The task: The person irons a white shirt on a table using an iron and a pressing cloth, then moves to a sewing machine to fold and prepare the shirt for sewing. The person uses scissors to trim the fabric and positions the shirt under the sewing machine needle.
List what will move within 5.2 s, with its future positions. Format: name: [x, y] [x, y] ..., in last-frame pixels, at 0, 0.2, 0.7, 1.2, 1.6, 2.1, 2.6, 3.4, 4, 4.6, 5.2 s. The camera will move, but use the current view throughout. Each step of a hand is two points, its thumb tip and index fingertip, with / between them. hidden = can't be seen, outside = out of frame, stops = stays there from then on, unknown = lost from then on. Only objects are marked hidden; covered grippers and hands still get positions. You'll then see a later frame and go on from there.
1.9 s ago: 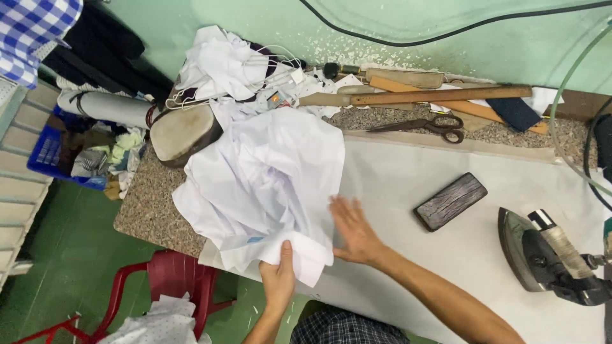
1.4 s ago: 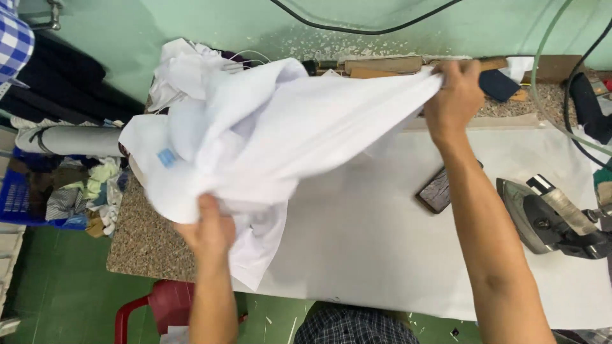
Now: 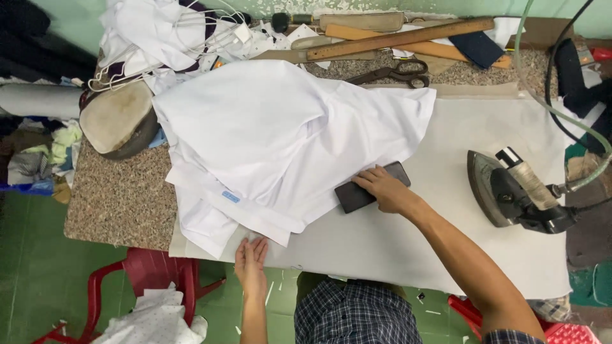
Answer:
dark rectangular pressing block: [373, 187] [396, 155] stops
steam iron: [516, 193] [516, 193] [513, 192] [431, 209] [334, 218] [328, 223] [428, 226] [506, 206] [351, 231] [334, 219] [334, 220]
left hand: [247, 245]/[248, 238] [261, 276]/[257, 271] [337, 244]/[320, 234] [316, 245]/[298, 227] [316, 247]/[297, 228] [314, 248]/[298, 228] [317, 244]/[303, 226] [318, 244]/[306, 227] [314, 246]/[298, 230] stops
right hand: [386, 199]/[355, 177] [430, 183]/[418, 165] [546, 211]/[545, 181] [431, 209]/[432, 184] [320, 224]/[331, 203] [317, 234]/[327, 217] [420, 231]/[431, 213] [512, 210]/[523, 188] [341, 242]/[342, 219] [313, 230]/[325, 215] [310, 232]/[324, 218]

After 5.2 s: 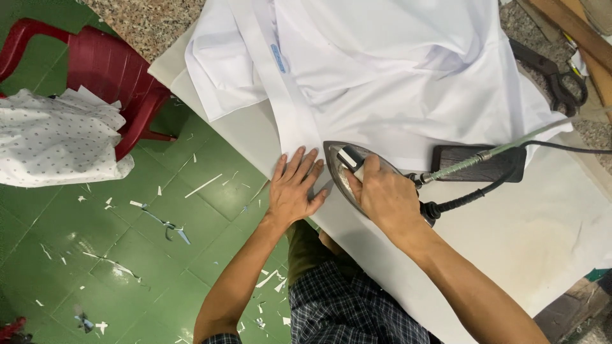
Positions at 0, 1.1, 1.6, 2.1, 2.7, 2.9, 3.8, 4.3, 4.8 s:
white shirt: [368, 72] [368, 72] [368, 72] [368, 72] [368, 72] [368, 72] [376, 53] outside outside
dark rectangular pressing block: [478, 163] [478, 163] [483, 165] [418, 195] [349, 181] [348, 179] [433, 245] outside hidden
steam iron: [365, 179] [522, 266] [535, 272] [535, 272] [535, 272] [535, 272] [535, 272] hidden hidden
left hand: [328, 188]/[326, 161] [335, 190]/[336, 165] [332, 188]/[335, 163] [329, 187]/[324, 155] [317, 185]/[317, 153] [316, 185]/[317, 152] [202, 83]/[196, 75] outside outside
right hand: [348, 176]/[373, 173] [548, 269]/[577, 261] [475, 200]/[477, 178] [403, 215]/[406, 172] [328, 177]/[346, 150] [329, 177]/[346, 151] [415, 229]/[447, 213] [287, 272]/[282, 253] outside

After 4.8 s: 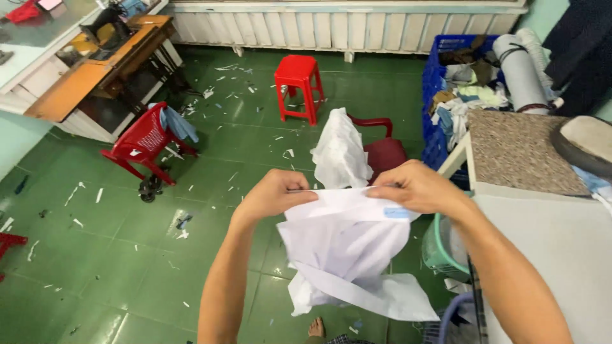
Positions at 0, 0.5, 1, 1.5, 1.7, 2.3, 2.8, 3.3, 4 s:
white shirt: [346, 244] [325, 214] [361, 172] [335, 192] [318, 213] [303, 218] [335, 218] [344, 220] [338, 206]
left hand: [314, 198]/[306, 199] [266, 198]/[278, 189] [277, 184]/[285, 176] [282, 159]/[259, 141] [318, 167]/[298, 147] [297, 196]/[275, 145] [316, 185]/[317, 176] [340, 173]/[336, 174] [337, 165]/[336, 172]
right hand: [366, 192]/[369, 198] [345, 144]/[341, 151] [364, 121]/[359, 127] [340, 134]/[341, 135] [303, 151]/[307, 156] [299, 176]/[322, 185] [350, 165]/[339, 183] [375, 198]/[382, 204] [385, 207]/[375, 188]

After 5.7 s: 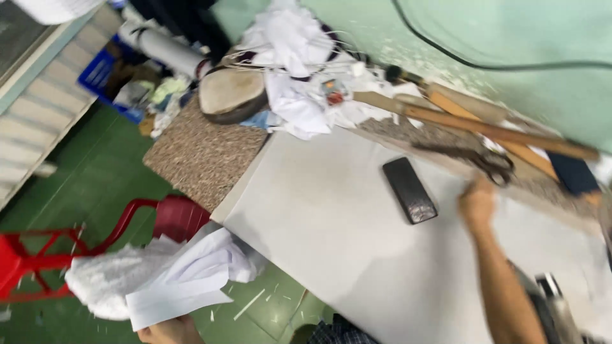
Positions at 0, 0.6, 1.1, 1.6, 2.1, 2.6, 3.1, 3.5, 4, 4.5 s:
white shirt: hidden [192, 320] outside outside outside outside outside outside outside outside
large tailor's scissors: [473, 158] [320, 196] [174, 234] outside outside outside outside outside outside outside

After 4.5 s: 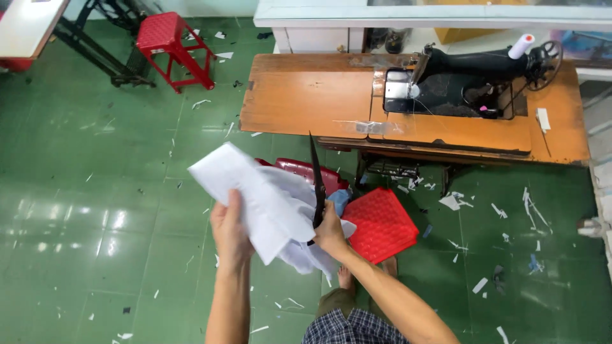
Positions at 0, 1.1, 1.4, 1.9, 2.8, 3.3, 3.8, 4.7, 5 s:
white shirt: [268, 210] [274, 185] [267, 163] [347, 12] [348, 100] [354, 102] [281, 125] [350, 41] [347, 80]
large tailor's scissors: [318, 191] [323, 169] [328, 150] [581, 122] [546, 95] [546, 105] stops
left hand: [233, 189]/[245, 189] [235, 159]/[244, 153] [226, 124]/[235, 128] outside [364, 108]/[366, 123] [351, 107]/[350, 107] [245, 142]/[247, 146] outside [290, 57]/[284, 56]
right hand: [308, 226]/[320, 206] [322, 207]/[327, 185] [323, 185]/[332, 164] [518, 139]/[540, 138] [540, 126]/[545, 115] [534, 117]/[536, 114] [326, 98]/[320, 86] [437, 135]/[428, 133] [441, 132]/[443, 135]

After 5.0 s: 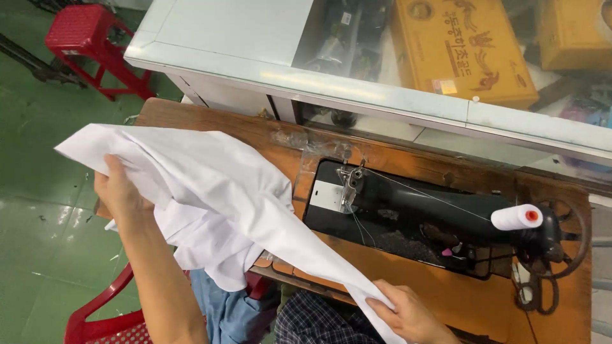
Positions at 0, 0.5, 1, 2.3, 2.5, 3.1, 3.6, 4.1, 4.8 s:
white shirt: [220, 196] [143, 290] outside [187, 184] [215, 195] stops
white thread spool: [516, 218] [516, 218] [516, 218] [516, 218] [516, 218] [516, 218] [516, 218] [516, 218] [558, 211]
left hand: [109, 154]/[110, 143] outside outside [75, 113]/[68, 108] [153, 133]/[116, 120] [342, 225]/[345, 208] [282, 263]/[285, 253] [331, 278]/[337, 270] [475, 233]/[477, 226]
right hand: [367, 299]/[370, 300] [194, 239]/[174, 193] [159, 264]/[158, 255] [231, 270]/[221, 232] [286, 274]/[286, 262] [361, 238]/[366, 222] [369, 247]/[376, 235] [520, 245]/[577, 238] [545, 203]/[582, 196]

